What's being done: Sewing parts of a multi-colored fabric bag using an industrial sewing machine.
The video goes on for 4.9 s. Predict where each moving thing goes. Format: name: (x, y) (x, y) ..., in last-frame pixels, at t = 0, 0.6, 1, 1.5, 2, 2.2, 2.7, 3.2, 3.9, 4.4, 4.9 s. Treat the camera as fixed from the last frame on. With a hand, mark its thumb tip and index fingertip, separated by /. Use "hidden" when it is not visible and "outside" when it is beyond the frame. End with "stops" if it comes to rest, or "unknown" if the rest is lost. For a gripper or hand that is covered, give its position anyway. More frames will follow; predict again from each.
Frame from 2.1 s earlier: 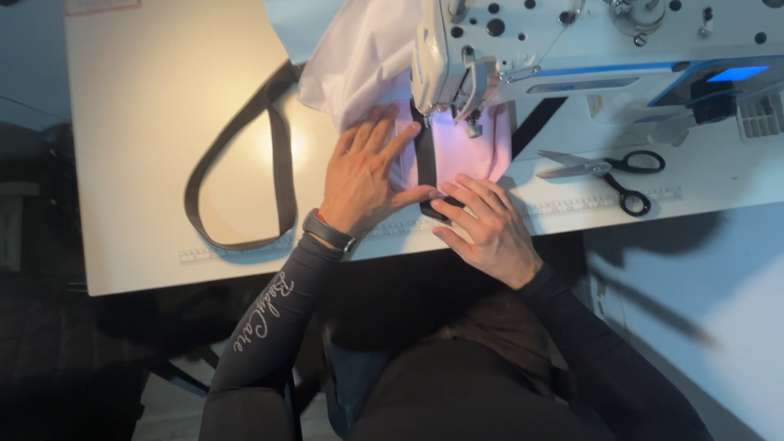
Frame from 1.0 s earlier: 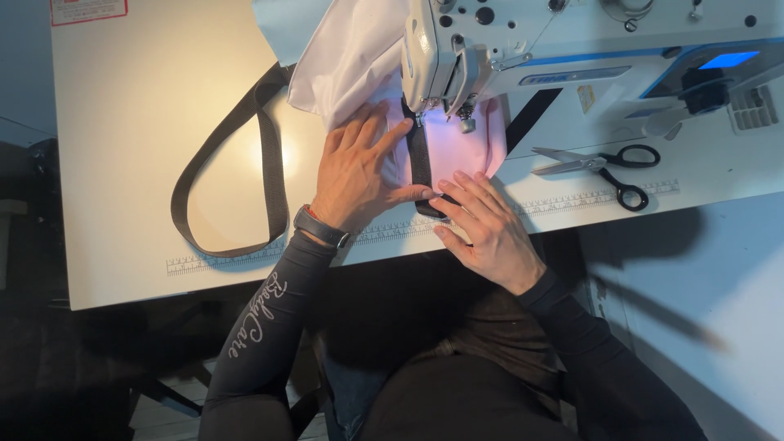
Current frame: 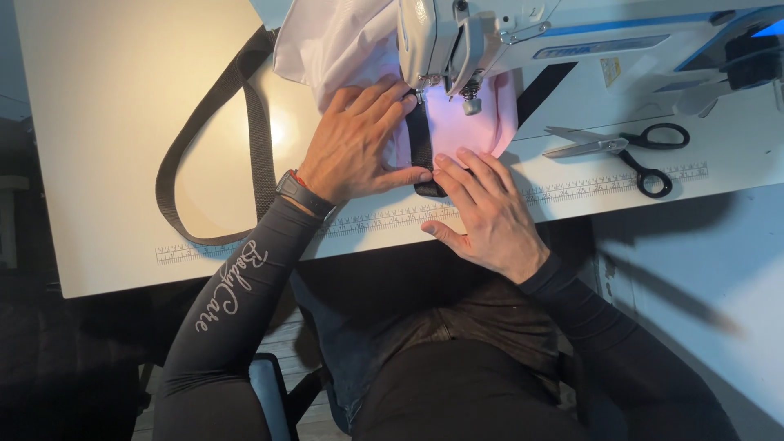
pink, white and light blue fabric bag with black straps: (365, 64) (364, 62) (364, 51) (356, 34) (349, 25) (342, 21) (333, 25) (330, 25) (329, 36) stops
left hand: (427, 176)/(404, 97) (421, 171)/(406, 109) (421, 158)/(406, 93) (417, 140)/(395, 68) (417, 131)/(396, 53) (417, 127)/(398, 47) (417, 118)/(400, 39) (420, 119)/(406, 42) (422, 123)/(411, 46) (425, 128)/(413, 47) (426, 133)/(411, 49)
right hand: (422, 227)/(438, 170) (415, 224)/(433, 161) (413, 213)/(433, 149) (409, 197)/(430, 130) (411, 185)/(429, 120) (410, 182)/(429, 115) (410, 176)/(432, 108) (411, 176)/(435, 104) (617, 155)/(671, 115) (609, 162)/(648, 120) (614, 159)/(644, 121)

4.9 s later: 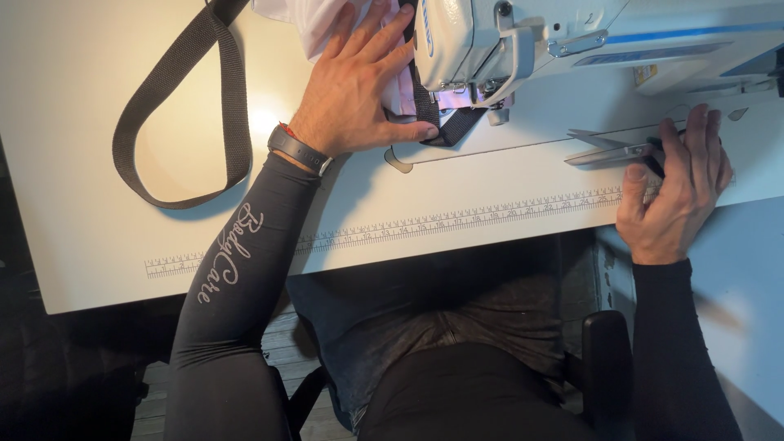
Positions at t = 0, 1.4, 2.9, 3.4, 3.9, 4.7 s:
pink, white and light blue fabric bag with black straps: (326, 17) (326, 24) (329, 12) (329, 13) (334, 1) outside
left hand: (432, 132)/(418, 37) (433, 129)/(417, 28) (432, 127)/(420, 23) (433, 126)/(419, 25) (432, 125)/(422, 21) (403, 69)/(423, 29)
right hand: (631, 164)/(663, 123) (632, 173)/(660, 139) (627, 178)/(656, 137) (628, 178)/(657, 136) (628, 177)/(659, 136) (457, 170)/(470, 132)

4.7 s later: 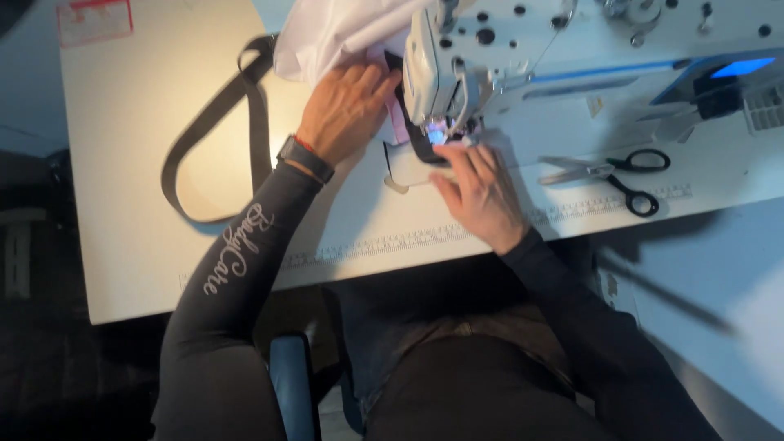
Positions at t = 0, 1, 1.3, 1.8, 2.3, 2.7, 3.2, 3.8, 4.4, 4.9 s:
pink, white and light blue fabric bag with black straps: (349, 34) (313, 125) (310, 129) (303, 135) (277, 132) (278, 129) (283, 133) (301, 139) (307, 140) (301, 138)
left hand: (383, 103)/(395, 70) (380, 146)/(374, 110) (369, 151)/(358, 129) (379, 167)/(357, 163) (331, 154)/(326, 106) (314, 150)/(304, 144) (362, 161)/(357, 117) (381, 171)/(375, 133) (401, 198)/(400, 159) (395, 198)/(402, 164)
right hand: (433, 180)/(439, 147) (428, 180)/(440, 147) (417, 191)/(429, 145) (416, 191)/(428, 146) (388, 234)/(395, 190) (393, 234)/(399, 195) (394, 238)/(395, 200) (390, 244)/(396, 196) (390, 243)/(399, 195) (553, 189)/(576, 164)

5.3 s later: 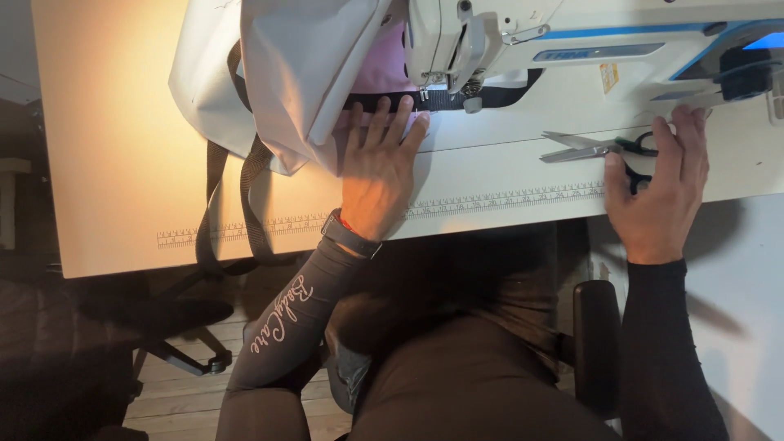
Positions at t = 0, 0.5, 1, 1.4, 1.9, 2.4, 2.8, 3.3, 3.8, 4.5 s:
right hand: (616, 161)/(655, 130) (614, 166)/(653, 136) (618, 169)/(652, 141) (617, 169)/(651, 142) (619, 171)/(645, 147) (627, 169)/(640, 157) (618, 172)/(644, 150) (617, 173)/(641, 156) stops

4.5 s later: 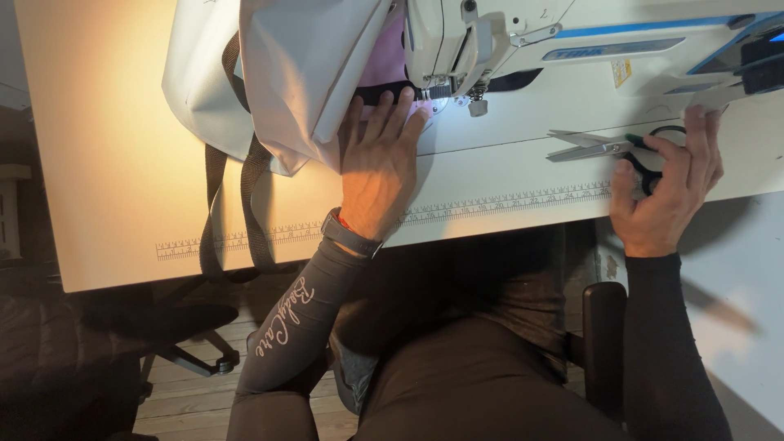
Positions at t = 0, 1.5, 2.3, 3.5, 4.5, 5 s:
right hand: (622, 160)/(646, 141) (631, 158)/(648, 149) (627, 164)/(653, 135) (627, 165)/(656, 139) (640, 161)/(671, 143) unknown

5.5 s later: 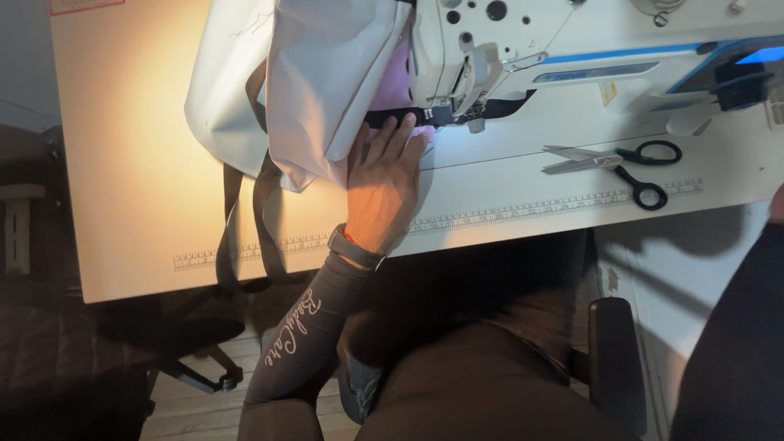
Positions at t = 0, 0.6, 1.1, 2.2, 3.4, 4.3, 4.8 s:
pink, white and light blue fabric bag with black straps: (316, 93) (292, 97) (251, 115) (268, 119) (273, 118) stops
black-handled scissors: (610, 159) (612, 155) (628, 160) (437, 210) (442, 209) (429, 204) (429, 206)
left hand: (415, 156)/(422, 131) (370, 180)/(386, 150) (314, 215)/(319, 206) (383, 181)/(373, 181) (399, 172)/(392, 161) (404, 168)/(398, 152) (405, 170)/(393, 136)
right hand: (721, 154)/(739, 146) (652, 177)/(660, 156) (645, 208)/(666, 189) (463, 235)/(467, 274) (462, 232)/(457, 272) (430, 235)/(439, 273) (439, 239)/(444, 279)

